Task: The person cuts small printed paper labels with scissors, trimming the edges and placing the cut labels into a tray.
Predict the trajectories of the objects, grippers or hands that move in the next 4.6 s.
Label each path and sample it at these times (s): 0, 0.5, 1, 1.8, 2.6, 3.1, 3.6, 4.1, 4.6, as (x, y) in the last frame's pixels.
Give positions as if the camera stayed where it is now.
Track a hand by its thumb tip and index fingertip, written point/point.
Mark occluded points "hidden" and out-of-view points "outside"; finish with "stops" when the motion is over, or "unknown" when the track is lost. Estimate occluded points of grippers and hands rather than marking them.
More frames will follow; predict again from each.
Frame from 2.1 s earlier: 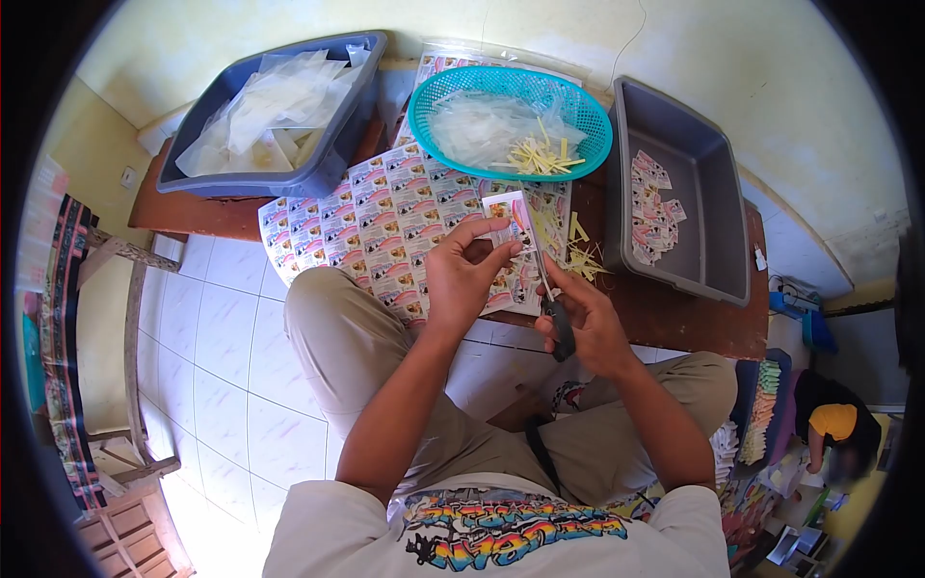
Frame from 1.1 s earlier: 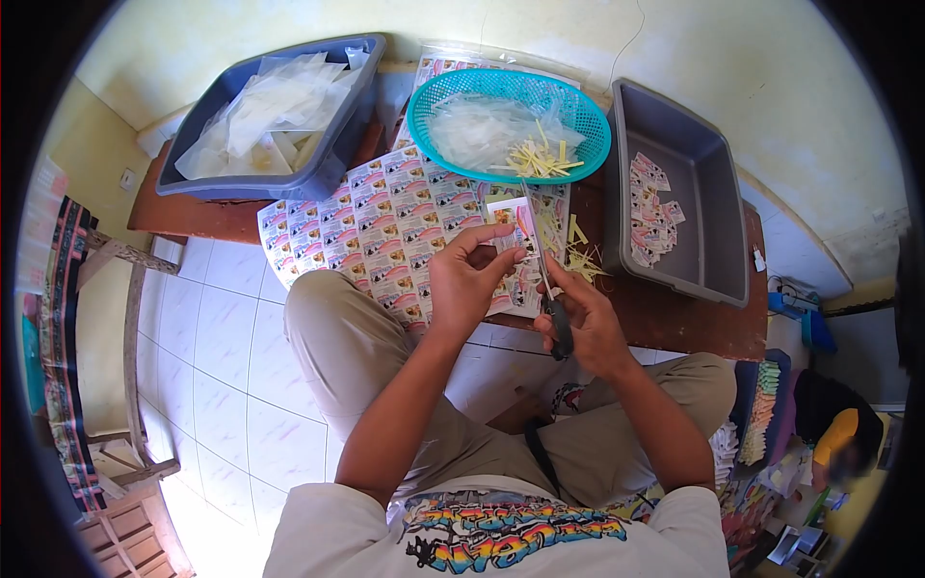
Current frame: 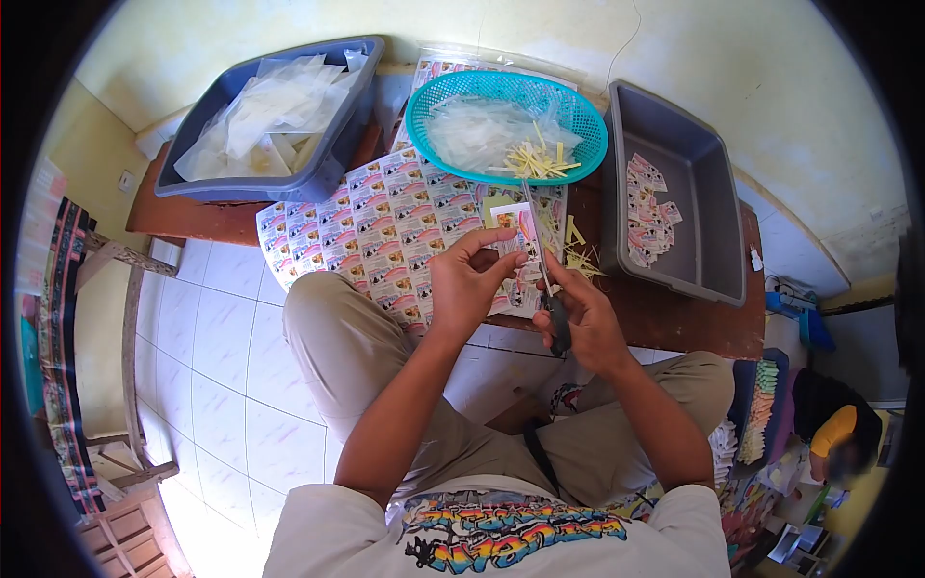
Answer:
black-handled scissors: (548, 289) (548, 289) (553, 275) (547, 269) (551, 276) (551, 276) (551, 276) (548, 269) (544, 263)
small printed paper label: hidden (514, 230) (510, 230) (511, 235) (548, 217) (528, 217) (513, 216) (503, 213) (514, 209)
right hand: (531, 320)/(543, 250) (530, 320)/(543, 250) (544, 318)/(551, 260) (549, 311)/(543, 261) (565, 227)/(566, 207) (558, 231)/(557, 209) (555, 246)/(553, 228) (554, 284)/(555, 250) (550, 310)/(544, 259)

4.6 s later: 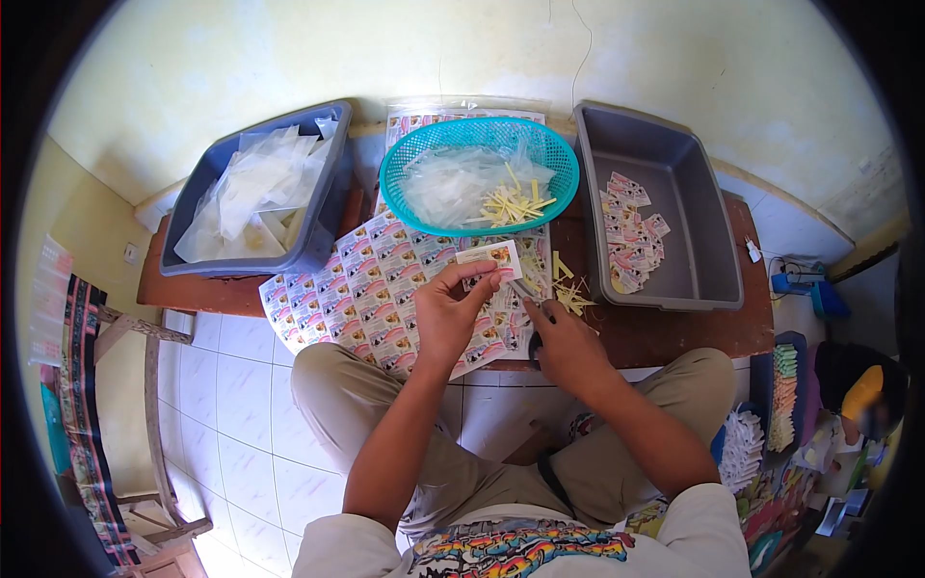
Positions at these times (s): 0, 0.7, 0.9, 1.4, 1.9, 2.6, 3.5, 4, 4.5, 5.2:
black-handled scissors: (533, 303) (531, 313) (534, 318) (522, 326) (523, 323) stops
small printed paper label: (491, 262) (466, 250) (458, 248) (467, 256) (474, 260) stops
left hand: (496, 277)/(493, 263) (470, 266)/(468, 255) (464, 261)/(460, 251) (478, 269)/(472, 257) (488, 274)/(480, 262) stops
right hand: (545, 349)/(532, 301) (542, 363)/(534, 298) (527, 375)/(531, 291) (513, 382)/(517, 291) (509, 375)/(515, 283) (508, 373)/(515, 282) (508, 369)/(517, 280) stops

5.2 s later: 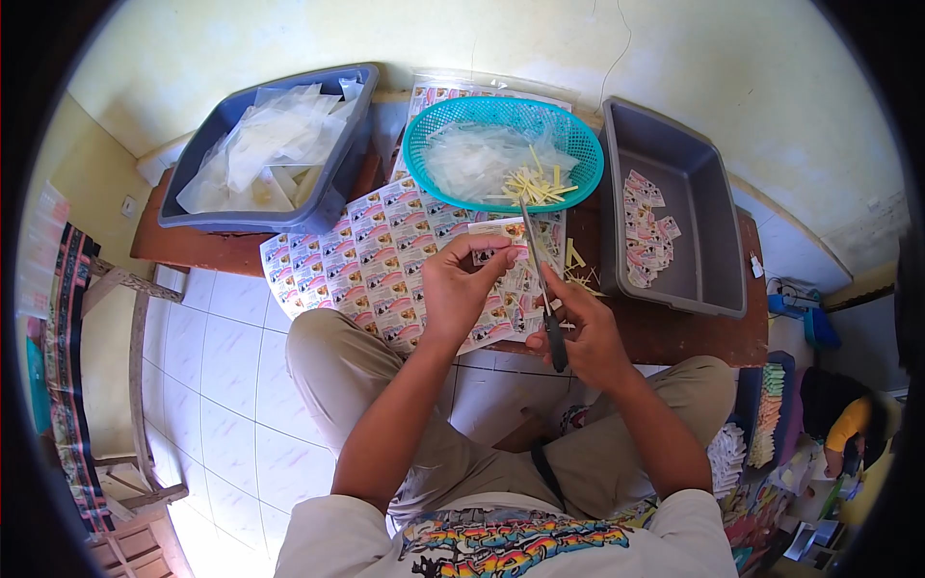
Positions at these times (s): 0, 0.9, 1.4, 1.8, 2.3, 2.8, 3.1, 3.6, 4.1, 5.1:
small printed paper label: (499, 237) (503, 239) (505, 243) (511, 246) (531, 258) (536, 258) (528, 259) (519, 259) (520, 258) (497, 225)
left hand: (511, 254)/(505, 241) (506, 257)/(505, 240) (505, 262)/(506, 244) (509, 265)/(510, 249) (520, 276)/(527, 263) (525, 273)/(526, 261) (520, 273)/(522, 260) (512, 270)/(512, 258) (512, 269)/(513, 258) (493, 241)/(491, 228)
right hand: (524, 346)/(543, 263) (549, 333)/(541, 280) (545, 333)/(538, 281) (546, 326)/(540, 274) (550, 276)/(547, 253) (550, 273)/(555, 265) (551, 280)/(552, 268) (551, 326)/(554, 289) (546, 331)/(545, 287) (546, 350)/(556, 267)

